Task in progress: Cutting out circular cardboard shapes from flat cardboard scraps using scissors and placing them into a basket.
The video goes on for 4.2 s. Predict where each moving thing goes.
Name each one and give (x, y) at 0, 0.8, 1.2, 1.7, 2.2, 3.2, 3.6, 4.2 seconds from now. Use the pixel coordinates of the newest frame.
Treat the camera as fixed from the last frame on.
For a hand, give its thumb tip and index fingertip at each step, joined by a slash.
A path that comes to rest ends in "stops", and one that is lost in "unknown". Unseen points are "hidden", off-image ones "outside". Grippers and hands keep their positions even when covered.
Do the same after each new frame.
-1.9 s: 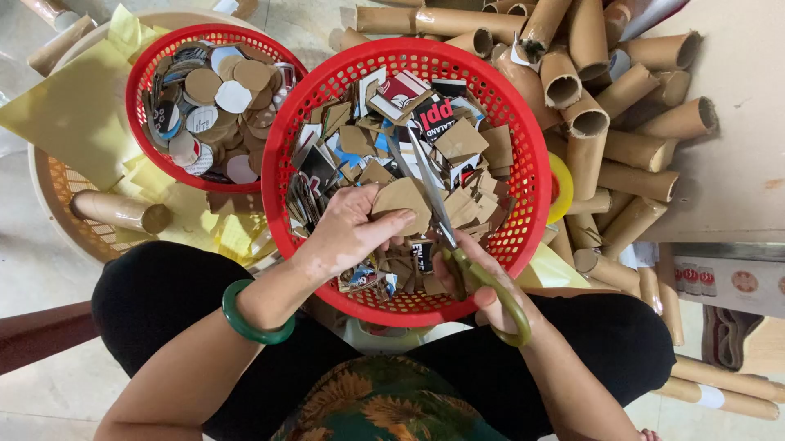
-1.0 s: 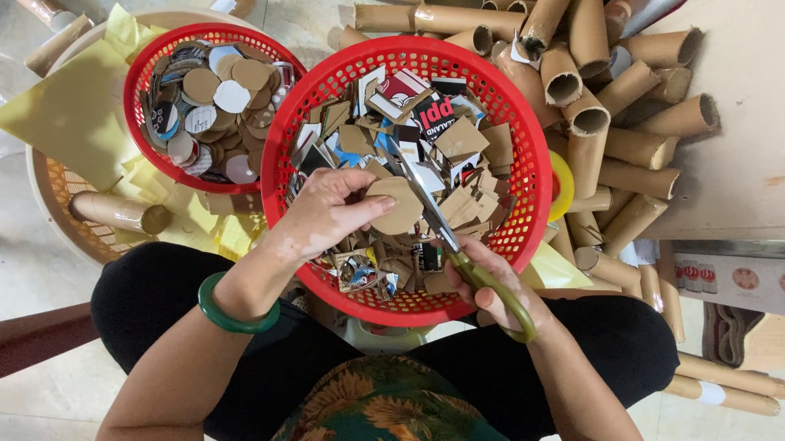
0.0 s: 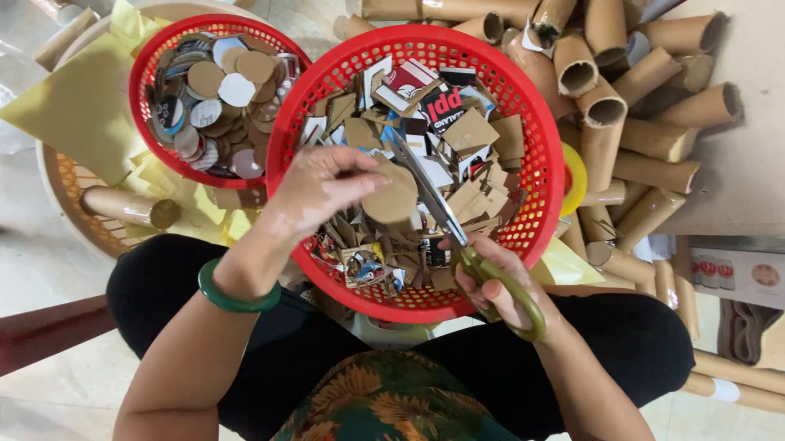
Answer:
scissors with olive green handles: (461, 241) (503, 202) (503, 203) (501, 205) (507, 206) (481, 207) (492, 204) (468, 202)
round brown cardboard piece: (389, 194) (230, 79) stops
left hand: (382, 183)/(386, 174) (415, 185)/(432, 176) (421, 200)/(439, 166) (419, 177)/(419, 172) (415, 173)/(405, 170) (377, 112)/(367, 83) (437, 174)/(439, 153) (405, 144)/(397, 117)
right hand: (494, 291)/(441, 247) (524, 228)/(481, 202) (519, 235)/(478, 202) (516, 236)/(479, 205) (520, 242)/(481, 207) (493, 239)/(464, 201) (505, 239)/(475, 200) (488, 252)/(451, 196)

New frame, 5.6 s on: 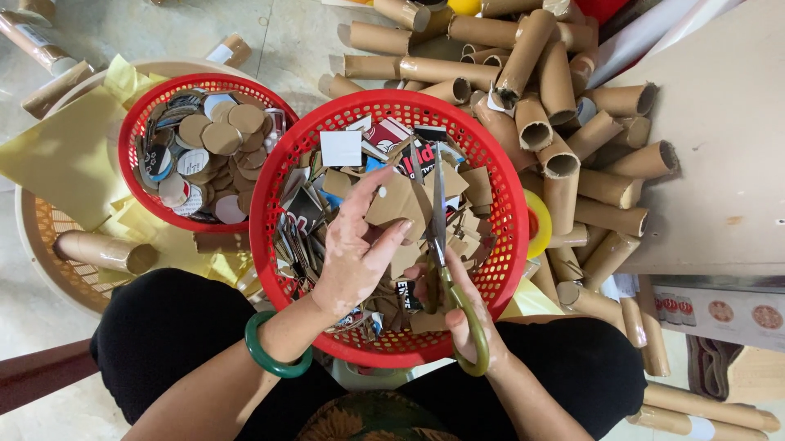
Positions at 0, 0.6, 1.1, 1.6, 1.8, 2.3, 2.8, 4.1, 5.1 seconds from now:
brown cardboard piece with red and blue printed side: (397, 206) (397, 217) (384, 206) (392, 234) (390, 227) (395, 223) (382, 209) (388, 217) (378, 229)
left hand: (403, 225)/(388, 170) (404, 228)/(403, 180) (381, 214)/(388, 191) (390, 239)/(399, 221) (381, 229)/(387, 204) (396, 223)/(396, 206) (378, 204)/(382, 183) (400, 224)/(403, 204) (388, 233)/(398, 217)
right hand: (457, 322)/(433, 243) (465, 319)/(426, 251) (479, 325)/(432, 250) (472, 337)/(432, 252) (473, 331)/(431, 256) (479, 328)/(427, 260) (475, 319)/(426, 260) (477, 315)/(424, 268) (476, 329)/(424, 267)

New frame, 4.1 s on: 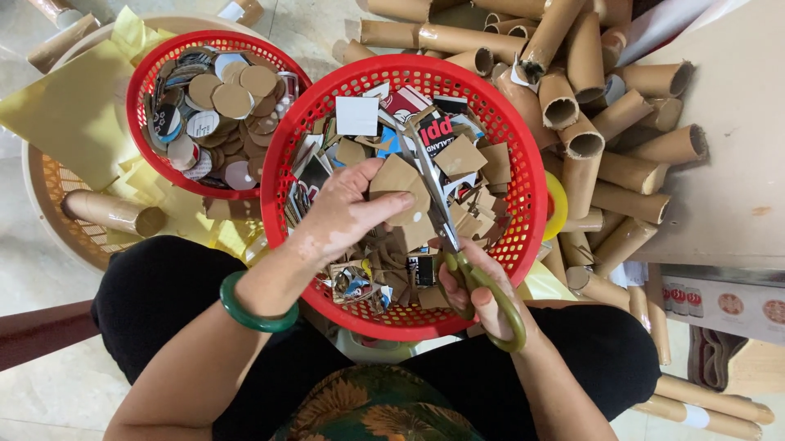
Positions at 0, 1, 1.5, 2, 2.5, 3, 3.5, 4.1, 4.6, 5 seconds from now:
scissors with olive green handles: (451, 244) (448, 250) (449, 245) (449, 245) (499, 212) (490, 212) (446, 238) (453, 244) (455, 241) (448, 245)
brown cardboard piece with red and blue printed side: (399, 192) (389, 205) (398, 205) (378, 190) (308, 154) (247, 123) stops
brown cardboard piece: hidden hidden hidden hidden hidden hidden (395, 173) (392, 188) (391, 185) (394, 198)
left hand: (409, 202)/(412, 182) (396, 211)/(407, 195) (405, 209)/(409, 202) (377, 179)/(380, 175) (298, 130)/(269, 96) (402, 191)/(397, 194) (394, 181)/(397, 155) (394, 191)/(400, 164) (395, 194)/(388, 154) (393, 196)/(395, 166)
right hand: (486, 298)/(431, 249) (484, 312)/(431, 247) (499, 295)/(427, 247) (475, 292)/(430, 257) (531, 242)/(473, 219) (505, 241)/(468, 216) (471, 298)/(438, 220) (477, 301)/(435, 237) (485, 291)/(436, 244) (487, 305)/(435, 230)

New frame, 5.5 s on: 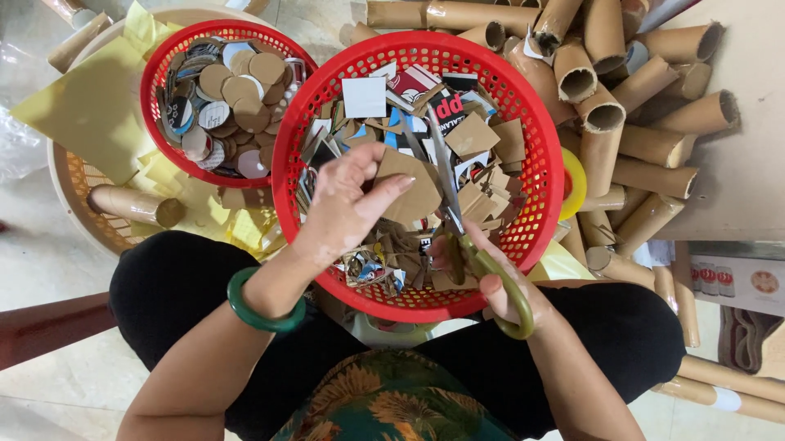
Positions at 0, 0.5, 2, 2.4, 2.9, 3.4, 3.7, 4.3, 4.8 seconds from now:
brown cardboard piece: (406, 187) (397, 177) (400, 169) (404, 171) (407, 182) (396, 164) (409, 181) (406, 197) (398, 188)
left hand: (408, 181)/(401, 163) (396, 166)/(383, 146) (408, 178)/(411, 165) (410, 179)/(411, 168) (412, 189)/(409, 175) (405, 170)/(408, 151) (420, 185)/(424, 171) (419, 202)/(421, 191) (403, 191)/(409, 171)
right hand: (496, 290)/(444, 217) (506, 275)/(440, 230) (509, 288)/(450, 217) (516, 285)/(444, 226) (496, 277)/(444, 224) (501, 276)/(436, 230) (510, 287)/(437, 231) (514, 290)/(439, 226) (528, 289)/(441, 240)

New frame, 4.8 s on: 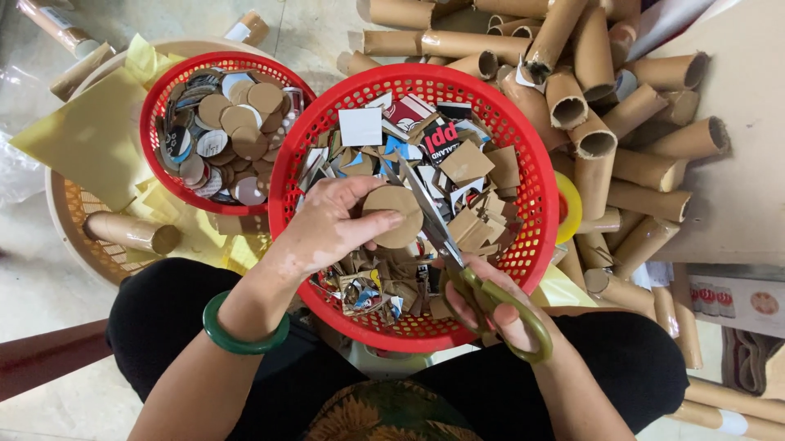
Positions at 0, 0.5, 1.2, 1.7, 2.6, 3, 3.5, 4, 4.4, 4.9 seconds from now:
scissors with olive green handles: (456, 260) (462, 260) (487, 282) (491, 283) (464, 265) (465, 263) (465, 265) (468, 279) (470, 274) (512, 262)
brown cardboard piece: (392, 216) (401, 220) (426, 223) (431, 232) (418, 218) (417, 223) (421, 236) (419, 252) (399, 235) (343, 217)
left hand: (397, 220)/(403, 199) (402, 220)/(406, 205) (435, 222)/(429, 207) (438, 242)/(443, 219) (423, 219)/(429, 211) (421, 223)/(429, 220) (426, 238)/(432, 229) (425, 253)/(425, 248) (404, 235)/(411, 222) (355, 205)/(342, 159)
right hand: (519, 318)/(436, 265) (514, 314)/(437, 264) (565, 347)/(458, 278) (559, 363)/(469, 267) (521, 326)/(443, 260) (516, 320)/(439, 269) (528, 325)/(445, 264) (514, 349)/(451, 267) (525, 338)/(452, 280) (562, 310)/(486, 260)

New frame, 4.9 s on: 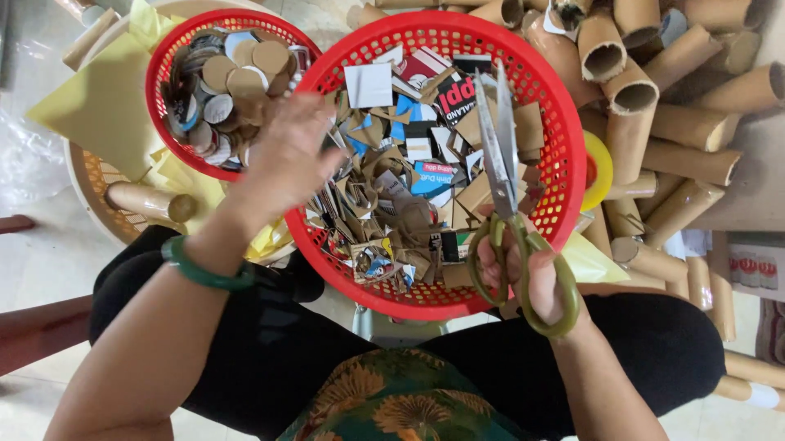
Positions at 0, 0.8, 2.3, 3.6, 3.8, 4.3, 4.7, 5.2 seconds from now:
scissors with olive green handles: (507, 208) (487, 216) (463, 219) (454, 221) stops
brown cardboard piece: (329, 163) (236, 133) stops
white cardboard piece with printed text: hidden (401, 168) (406, 176) (397, 182) (396, 178) (391, 187) (390, 176) (395, 171)
left hand: (346, 155)/(332, 106) (394, 162)/(388, 159) (405, 177)/(407, 166) (403, 174)/(402, 172) (400, 163)/(392, 166) (406, 167)/(393, 170) (409, 182)/(421, 171) (411, 184)/(414, 176)
right hand: (555, 253)/(482, 211) (511, 265)/(471, 211) (512, 275)/(444, 223) (500, 283)/(440, 226) (495, 287)/(441, 234) (497, 290)/(439, 236) (504, 285)/(439, 227) (501, 277)/(442, 230)

